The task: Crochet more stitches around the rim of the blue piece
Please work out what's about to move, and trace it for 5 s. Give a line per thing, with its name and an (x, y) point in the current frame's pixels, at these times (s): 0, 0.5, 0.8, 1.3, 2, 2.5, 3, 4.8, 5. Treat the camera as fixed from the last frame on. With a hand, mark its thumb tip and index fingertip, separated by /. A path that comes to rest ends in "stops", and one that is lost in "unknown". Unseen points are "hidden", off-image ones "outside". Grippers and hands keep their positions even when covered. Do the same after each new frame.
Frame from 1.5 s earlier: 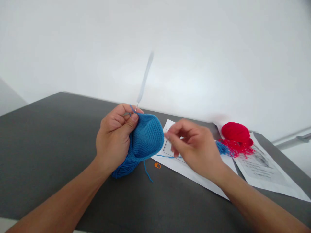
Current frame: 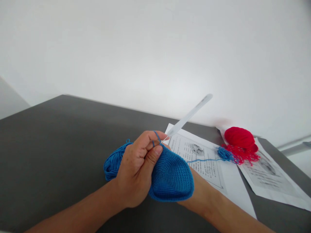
blue crocheted piece: (170, 175) (169, 174) (172, 176) (170, 182) (171, 184) (172, 186) (172, 185) hidden hidden
gray-handled crochet hook: (186, 118) (180, 126) (182, 131) (188, 137) (196, 142) (197, 146) (201, 148) (214, 164) (216, 167)
orange stitch marker: hidden (183, 150) (188, 143) (176, 154) (176, 157) (176, 159) (177, 161) (183, 159) (184, 161)
left hand: (162, 144)/(166, 140) (161, 145)/(166, 143) (163, 148)/(169, 145) (168, 152)/(173, 148) (172, 159)/(181, 153) (174, 162)/(187, 154) (173, 165)/(187, 157) (171, 179)/(184, 149) unknown

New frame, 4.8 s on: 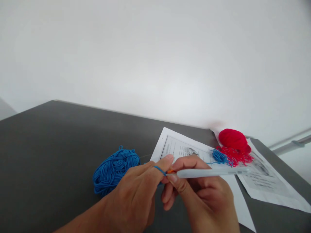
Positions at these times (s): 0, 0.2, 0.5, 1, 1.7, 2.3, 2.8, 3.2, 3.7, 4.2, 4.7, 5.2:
blue crocheted piece: hidden hidden (159, 186) (165, 185) (162, 182) (160, 181) (162, 187) (163, 192) (164, 191) (162, 200) (162, 204) (163, 199)
gray-handled crochet hook: (204, 173) (207, 176) (211, 182) (196, 160) (198, 166) (197, 165) (191, 161) (186, 158) (189, 160) (192, 160) (195, 161) (200, 164)
orange stitch marker: (171, 172) (171, 174) (170, 173) (170, 165) (169, 165) (167, 162) (169, 164) (169, 163) (168, 162) (168, 169) (171, 173) (171, 168)
right hand: (167, 168)/(167, 174) (168, 172)/(168, 176) (168, 171)/(168, 174) (165, 170)/(171, 175) (171, 164)/(169, 168) (168, 163)/(167, 165) (178, 156)/(171, 155) (177, 156)/(171, 153) (174, 158)/(172, 156) (180, 159)/(172, 159) (185, 160)/(176, 166) (184, 164)/(174, 167)

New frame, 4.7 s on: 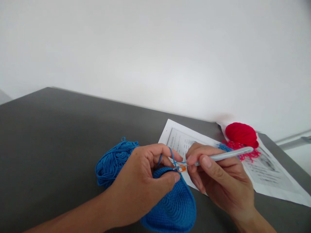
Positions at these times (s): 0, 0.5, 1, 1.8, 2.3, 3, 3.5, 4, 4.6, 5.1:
blue crocheted piece: (173, 203) (173, 197) (172, 185) (165, 173) (166, 182) (166, 188) (166, 197) (168, 191) (169, 177) (166, 174)
gray-handled crochet hook: (215, 158) (221, 162) (231, 177) (201, 201) (204, 156) (204, 159) (214, 160) (218, 165) (219, 182) (199, 194)
orange stitch marker: (182, 169) (181, 163) (179, 160) (170, 152) (172, 152) (176, 157) (177, 164) (175, 158) (172, 156) (175, 155)
left hand: (181, 176)/(183, 169) (177, 169)/(182, 161) (169, 164)/(176, 156) (162, 153)/(169, 146) (171, 158)/(170, 147) (175, 162)/(172, 148) (177, 171)/(174, 155) (174, 164)/(173, 151) (168, 157)/(172, 147) (173, 156)/(172, 142)
right hand: (201, 156)/(190, 163) (200, 160)/(188, 163) (194, 167)/(185, 167) (177, 172)/(167, 160) (185, 152)/(182, 148) (191, 158)/(185, 152) (198, 160)/(190, 158) (197, 163)/(191, 159) (188, 171)/(179, 163) (178, 171)/(170, 160)

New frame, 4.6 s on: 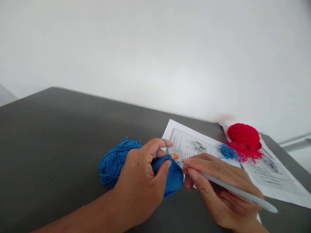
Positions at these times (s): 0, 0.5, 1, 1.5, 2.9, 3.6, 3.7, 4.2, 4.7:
blue crocheted piece: (171, 177) (168, 174) (167, 178) (168, 180) (161, 174) (159, 175) (160, 174) (163, 176) (163, 175)
gray-handled crochet hook: (221, 183) (201, 194) (204, 162) (211, 165) (200, 195) (201, 189) (205, 189) (212, 196) (187, 169)
orange stitch marker: (174, 157) (177, 156) (178, 152) (181, 152) (177, 153) (176, 151) (175, 148) (174, 147) (176, 153)
left hand: (170, 158)/(174, 147) (175, 156)/(174, 143) (173, 150)/(172, 139) (176, 148)/(177, 139) (178, 149)/(170, 135) (178, 148)/(169, 131) (177, 147)/(168, 130) (172, 150)/(165, 131) (171, 152)/(170, 137)
right hand: (190, 172)/(181, 164) (180, 171)/(173, 160) (188, 156)/(184, 150) (192, 158)/(190, 150) (183, 174)/(172, 161) (188, 175)/(176, 164) (189, 175)/(178, 165) (196, 177)/(182, 170) (207, 185)/(186, 177)

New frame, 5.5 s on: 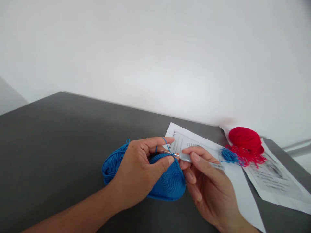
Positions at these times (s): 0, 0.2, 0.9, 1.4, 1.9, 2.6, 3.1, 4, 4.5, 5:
blue crocheted piece: (167, 179) (166, 176) (158, 175) (158, 180) (154, 187) (152, 193) (152, 197) (167, 186) (167, 186) (168, 192)
gray-handled crochet hook: (195, 161) (201, 170) (200, 191) (213, 185) (225, 190) (231, 186) (240, 188) (202, 161) (204, 162) (209, 165)
orange stitch marker: (177, 156) (175, 153) (178, 149) (178, 156) (175, 162) (176, 170) (178, 176) (184, 160) (181, 159) (182, 162)
left hand: (174, 155)/(175, 141) (173, 153)/(171, 140) (180, 149)/(175, 137) (180, 154)/(174, 142) (179, 164)/(174, 154) (179, 172)/(173, 169) (179, 176)/(174, 172) (189, 167)/(178, 164) (187, 164)/(177, 155) (186, 171)/(179, 151)
right hand: (195, 153)/(189, 152) (187, 161)/(182, 153) (185, 178)/(175, 166) (193, 176)/(186, 166) (204, 183)/(194, 170) (210, 188)/(199, 177) (215, 189)/(202, 177) (196, 157)/(187, 151) (198, 159)/(191, 152) (202, 164)/(193, 157)

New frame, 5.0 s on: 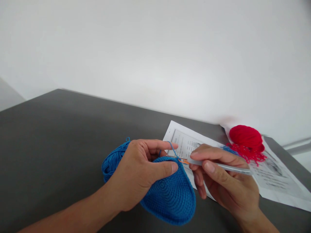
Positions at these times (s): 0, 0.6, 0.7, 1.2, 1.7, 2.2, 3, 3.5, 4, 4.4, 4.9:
blue crocheted piece: (170, 192) (168, 194) (169, 195) (169, 193) (172, 180) (171, 172) (176, 189) (175, 193) (173, 194) (173, 194) (173, 188)
gray-handled crochet hook: (212, 165) (224, 170) (226, 171) (229, 176) (235, 188) (223, 193) (209, 170) (214, 168) (226, 171) (227, 175) (229, 181)
orange stitch marker: (184, 161) (184, 164) (184, 164) (183, 160) (181, 155) (179, 151) (181, 153) (182, 156) (184, 159) (182, 158) (180, 154)
left hand: (188, 170)/(180, 150) (187, 169)/(178, 152) (187, 169)/(178, 152) (180, 164)/(177, 152) (171, 157)/(175, 148) (167, 153)/(172, 150) (188, 158)/(177, 147) (190, 160)/(178, 147) (182, 165)/(178, 150) (180, 163)/(178, 149) (175, 158)/(177, 145)
right hand: (205, 164)/(196, 156) (212, 169)/(202, 163) (212, 170)/(202, 164) (206, 172)/(199, 167) (206, 173)/(193, 168) (199, 175)/(187, 165) (195, 162)/(191, 155) (200, 166)/(193, 157) (211, 169)/(201, 164) (207, 171)/(198, 165) (203, 171)/(191, 165)

